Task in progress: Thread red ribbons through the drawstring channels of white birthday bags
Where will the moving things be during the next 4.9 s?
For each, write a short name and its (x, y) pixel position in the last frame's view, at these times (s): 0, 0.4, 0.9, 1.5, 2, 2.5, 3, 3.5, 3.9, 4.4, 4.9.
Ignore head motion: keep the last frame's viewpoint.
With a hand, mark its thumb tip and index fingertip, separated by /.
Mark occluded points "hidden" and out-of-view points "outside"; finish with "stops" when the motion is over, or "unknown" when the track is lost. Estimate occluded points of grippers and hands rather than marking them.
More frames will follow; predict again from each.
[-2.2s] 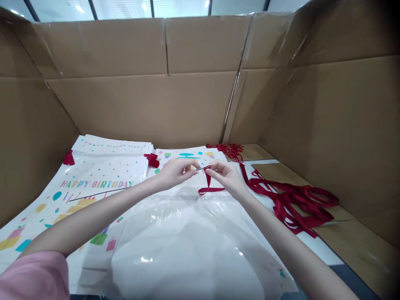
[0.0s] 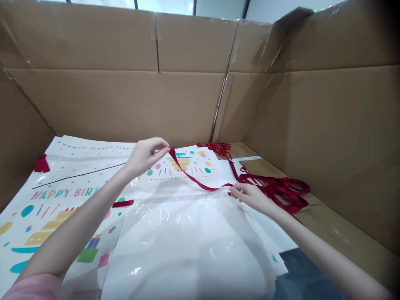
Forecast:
thin metal threading wire: (103, 169) (90, 170) (76, 172) (58, 176) (31, 186) (10, 195) (11, 198) (30, 185) (42, 174) (64, 168) (67, 169)
red ribbon: (195, 181) (175, 187) (165, 184) (153, 186) (149, 149) (91, 188) (88, 197) (97, 191) (103, 180) (114, 180) (115, 180)
white birthday bag: (191, 238) (190, 236) (184, 236) (183, 234) (192, 233) (203, 233) (215, 232) (211, 230) (212, 211) stops
left hand: (169, 149)/(169, 153) (144, 143)/(145, 146) (131, 139)/(133, 140) (117, 138)/(121, 138) (91, 132)/(95, 129) (76, 131)/(80, 128) (81, 131)/(84, 130) (100, 135)/(102, 134) (108, 135)/(110, 136) (121, 137)/(123, 138) (124, 138)/(126, 140)
right hand: (228, 189)/(235, 199) (233, 212)/(244, 215) (230, 213)/(239, 207) (231, 205)/(233, 201) unknown

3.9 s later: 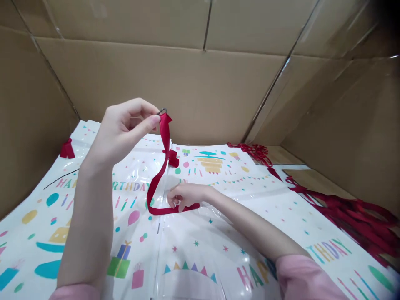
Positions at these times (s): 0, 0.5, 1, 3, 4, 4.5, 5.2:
thin metal threading wire: (76, 171) (104, 164) (108, 165) (199, 150) (172, 162) (172, 163) (169, 164)
red ribbon: (153, 185) (163, 185) (165, 186) (158, 201) (182, 206) stops
white birthday bag: (269, 233) (269, 235) (269, 234) (289, 247) (293, 246) (290, 248) (292, 251)
left hand: (163, 120)/(165, 122) (176, 125)/(177, 127) (177, 127)/(181, 129) (193, 153)/(191, 156) (199, 203)/(197, 207) stops
right hand: (180, 211)/(176, 209) (181, 209)/(181, 205) (180, 204)/(177, 201) (206, 210)/(208, 210) (209, 220)/(211, 220) (206, 225)/(199, 215) (207, 224)/(197, 213)

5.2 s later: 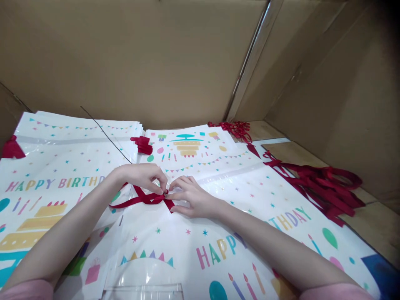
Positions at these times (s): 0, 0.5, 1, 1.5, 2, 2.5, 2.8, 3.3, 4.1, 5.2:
thin metal threading wire: (122, 153) (105, 155) (71, 181) (78, 188) (77, 180) (81, 181) (83, 181) (87, 177) (103, 189) (94, 200)
red ribbon: (143, 198) (146, 199) (149, 213) (146, 204) (147, 201) (145, 202) (145, 202) (146, 201) (146, 201) (143, 199)
left hand: (162, 192)/(160, 196) (162, 192)/(157, 195) (158, 204)/(150, 207) (162, 195)/(156, 197) (164, 195)/(156, 198) (164, 196)/(157, 198) (164, 197)/(157, 199) (167, 193)/(162, 191) (166, 191)/(159, 190) (158, 190)/(157, 192)

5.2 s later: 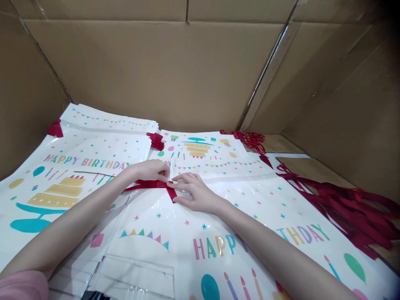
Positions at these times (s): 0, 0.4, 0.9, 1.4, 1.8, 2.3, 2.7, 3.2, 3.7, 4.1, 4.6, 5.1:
thin metal threading wire: (109, 175) (120, 180) (133, 182) (114, 183) (127, 182) (137, 183) (143, 183) (155, 178) hidden hidden hidden hidden
red ribbon: (150, 184) (146, 185) (147, 185) (154, 186) (154, 184) (160, 185) (163, 182) (167, 185) (170, 187) (172, 190) stops
left hand: (164, 180)/(163, 181) (150, 178)/(150, 182) (150, 182)/(149, 182) (162, 178)/(164, 182) (140, 177)/(145, 182) (157, 180)/(160, 183) (150, 181)/(152, 183) (155, 183)/(155, 183) (164, 180)/(167, 182) (168, 178)/(170, 180) (169, 182)/(169, 185) (169, 182)/(166, 183)
right hand: (173, 200)/(167, 186) (173, 200)/(167, 179) (174, 201)/(170, 178) (173, 202)/(170, 178) (174, 201)/(172, 190) (174, 201)/(172, 191) (174, 201)/(172, 191) (174, 201)/(173, 188) (174, 201)/(173, 186) stops

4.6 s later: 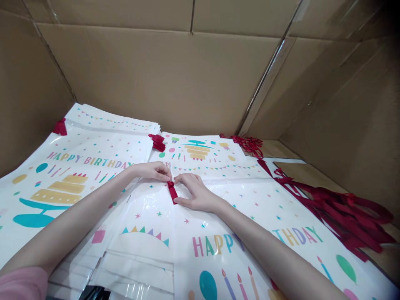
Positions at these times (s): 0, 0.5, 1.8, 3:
red ribbon: (172, 190) (173, 190) (280, 195) (273, 187)
white birthday bag: (250, 233) (250, 233) (227, 250) (219, 239)
left hand: (170, 182)/(170, 185) (170, 182)/(167, 183) (164, 163)/(166, 160) (164, 164)/(169, 161)
right hand: (175, 201)/(174, 185) (176, 200)/(174, 185) (149, 199)/(157, 177) (263, 174)/(263, 176)

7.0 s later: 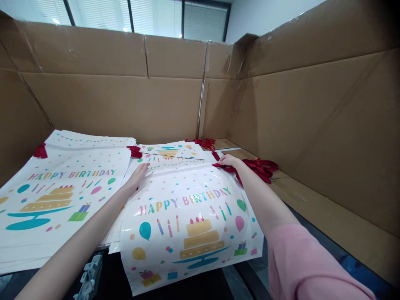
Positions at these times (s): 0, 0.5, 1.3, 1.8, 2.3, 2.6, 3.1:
red ribbon: (226, 168) (225, 167) (136, 188) (133, 184) stops
right hand: (217, 155)/(219, 153) (219, 156)/(221, 154) (156, 180)/(151, 181) (145, 188)/(137, 192) stops

